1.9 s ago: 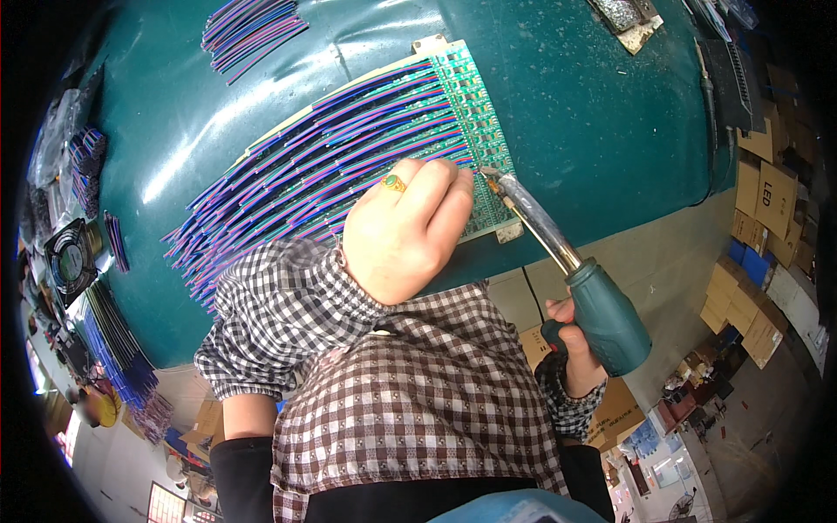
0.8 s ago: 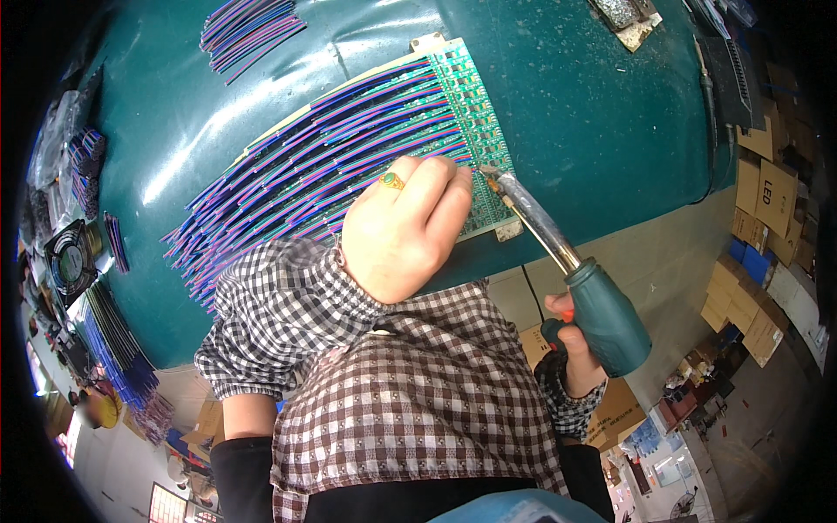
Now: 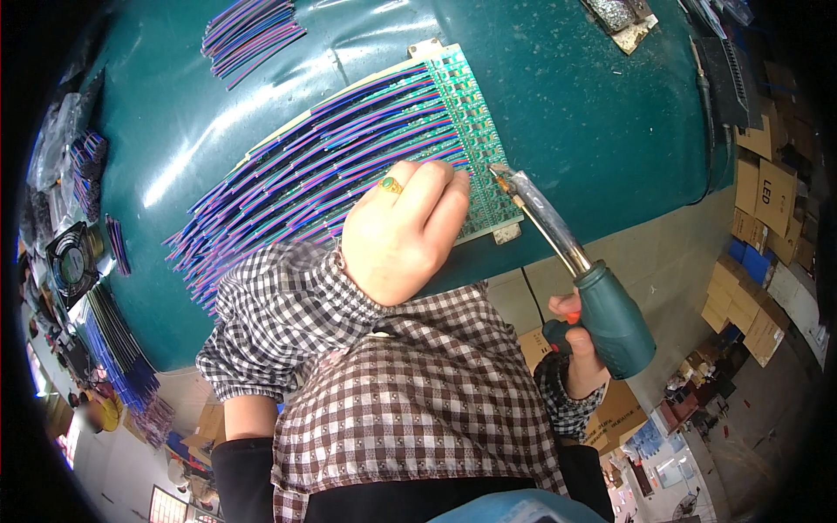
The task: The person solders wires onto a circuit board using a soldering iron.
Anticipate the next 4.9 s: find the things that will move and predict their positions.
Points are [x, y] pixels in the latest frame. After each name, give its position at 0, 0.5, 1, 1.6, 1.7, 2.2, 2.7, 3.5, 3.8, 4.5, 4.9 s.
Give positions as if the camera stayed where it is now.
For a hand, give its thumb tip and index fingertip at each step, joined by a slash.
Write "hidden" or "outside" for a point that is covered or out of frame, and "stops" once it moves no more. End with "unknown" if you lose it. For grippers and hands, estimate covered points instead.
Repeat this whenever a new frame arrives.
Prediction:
green soldering gun: [598, 286] [733, 265] [687, 226] [609, 288] [603, 289] [599, 292] [606, 290] [599, 291] [595, 291] [591, 291] [598, 296]
right hand: [572, 333]/[573, 292] [700, 268]/[700, 224] [678, 256]/[668, 214] [590, 337]/[586, 283] [580, 338]/[579, 286] [570, 338]/[573, 295] [583, 340]/[583, 288] [572, 341]/[578, 292] [564, 340]/[575, 292] [546, 340]/[574, 298] [566, 341]/[579, 295]

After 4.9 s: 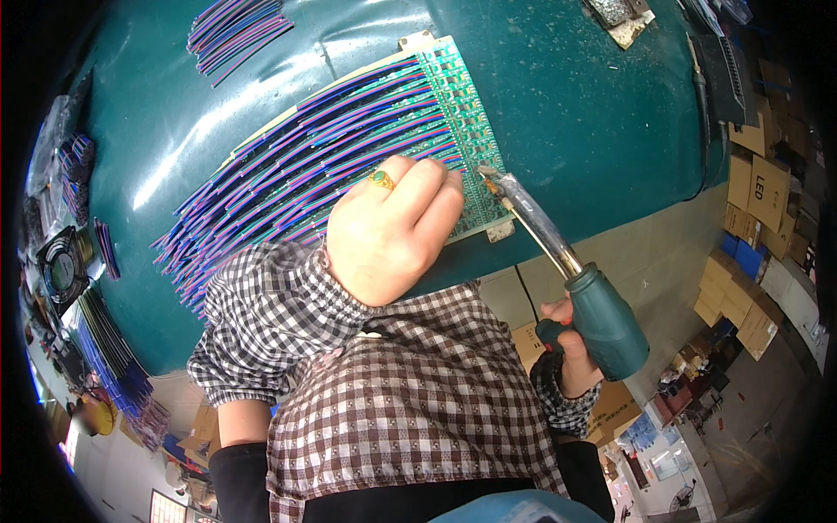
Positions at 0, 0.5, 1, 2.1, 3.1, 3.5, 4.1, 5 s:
green soldering gun: [591, 289] [591, 288] [585, 287] [590, 289] [637, 212] [638, 234] [635, 271] [582, 289]
multicolored ribbon wire: [251, 54] [251, 54] [251, 54] [251, 54] [279, 73] [254, 67] hidden hidden
right hand: [560, 335]/[572, 289] [564, 336]/[559, 295] [557, 334]/[566, 285] [558, 337]/[566, 293] [650, 242]/[606, 215] [649, 268]/[608, 238] [637, 318]/[603, 268] [546, 335]/[565, 291]

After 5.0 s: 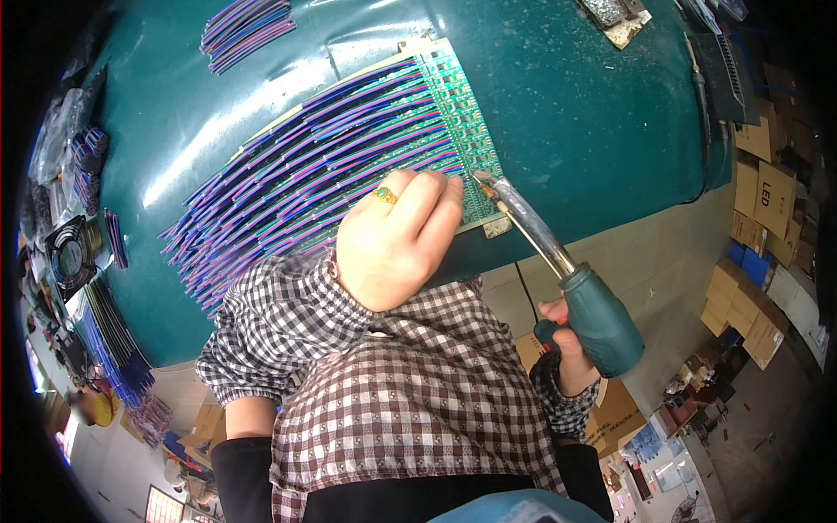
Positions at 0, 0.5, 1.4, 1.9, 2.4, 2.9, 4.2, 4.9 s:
right hand: [548, 335]/[567, 292] [528, 335]/[568, 288] [531, 343]/[568, 294] [527, 341]/[563, 297] [532, 344]/[576, 295] [539, 337]/[562, 304] [548, 335]/[553, 309] [551, 341]/[556, 308]

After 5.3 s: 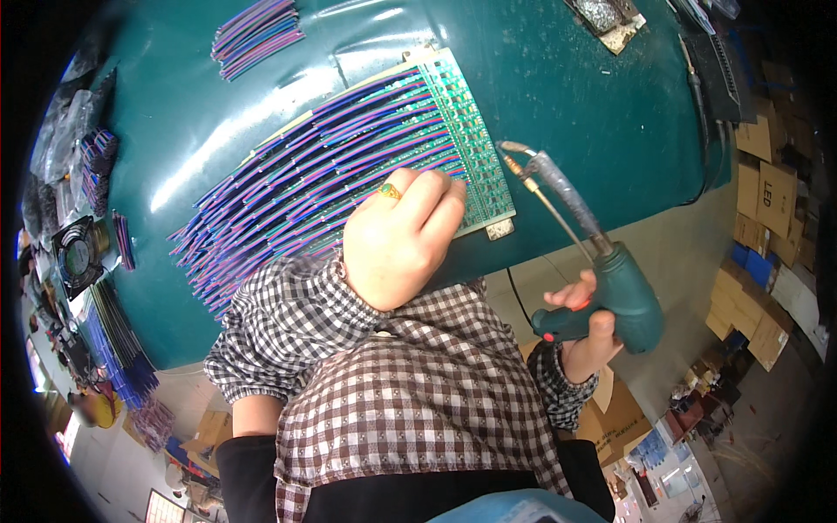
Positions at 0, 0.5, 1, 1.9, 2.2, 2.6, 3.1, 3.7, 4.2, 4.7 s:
green soldering gun: [616, 268] [646, 210] [636, 222] [637, 251] [632, 266] [614, 292] [588, 295] [580, 292] [584, 295] [585, 297]
multicolored ribbon wire: hidden hidden [299, 68] [267, 101] hidden hidden hidden hidden hidden hidden
multicolored ribbon wire: hidden hidden [299, 62] [271, 82] stops
multicolored ribbon wire: hidden hidden [298, 58] [267, 79] stops
left hand: [441, 214]/[461, 187] [254, 80]/[255, 64] [295, 84]/[288, 73] [261, 114]/[258, 96] [435, 219]/[461, 192] [442, 218]/[462, 192] [448, 220]/[462, 194] unknown
right hand: [604, 318]/[583, 270] [654, 248]/[614, 218] [644, 256]/[608, 229] [641, 286]/[608, 252] [635, 307]/[601, 269] [610, 336]/[590, 289] [558, 341]/[564, 299] [533, 341]/[568, 297] [555, 337]/[562, 301] [556, 340]/[562, 304]

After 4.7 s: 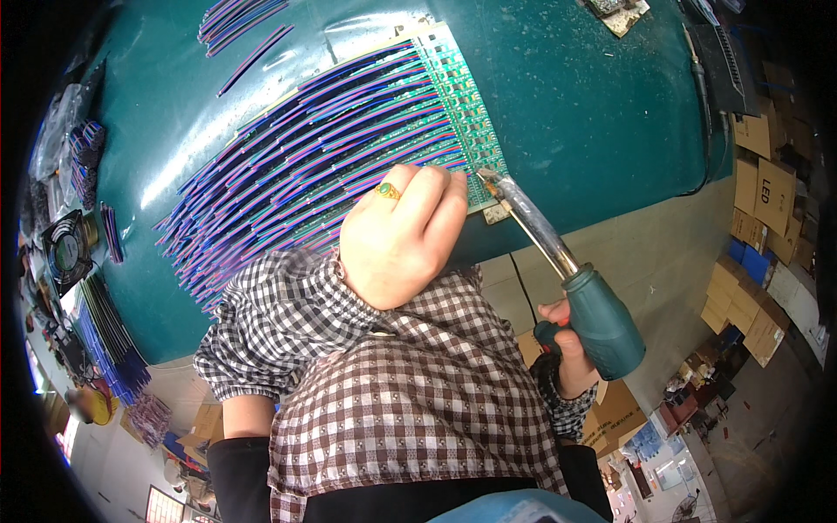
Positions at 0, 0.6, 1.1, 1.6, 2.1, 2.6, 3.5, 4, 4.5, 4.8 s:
green soldering gun: [587, 289] [583, 286] [589, 289] [587, 290] [583, 288] [590, 293] [585, 290] [579, 288] [588, 291] [607, 277]
right hand: [558, 333]/[563, 295] [551, 329]/[562, 297] [556, 337]/[562, 297] [557, 335]/[560, 296] [548, 329]/[560, 298] [559, 335]/[563, 296] [551, 335]/[553, 309] [544, 333]/[556, 297] [560, 336]/[565, 290] [592, 324]/[580, 272]

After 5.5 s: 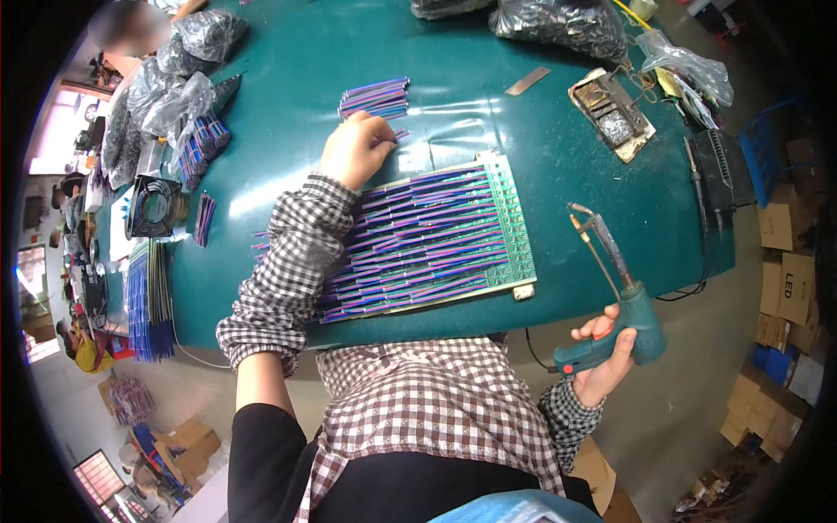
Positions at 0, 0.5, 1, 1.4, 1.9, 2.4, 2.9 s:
green soldering gun: [634, 299] [633, 300] [628, 301] [627, 302] [628, 318] [635, 337] [612, 355]
left hand: [388, 147]/[387, 138] [400, 153]/[394, 147] [407, 149]/[398, 142] [400, 142]/[394, 131] [388, 129]/[383, 125] [491, 272]/[516, 254] [496, 280]/[512, 258]
right hand: [637, 329]/[612, 308] [629, 324]/[611, 306] [627, 323]/[607, 307] [621, 328]/[605, 309] [625, 342]/[605, 324] [627, 368]/[610, 344] [597, 383]/[593, 355]

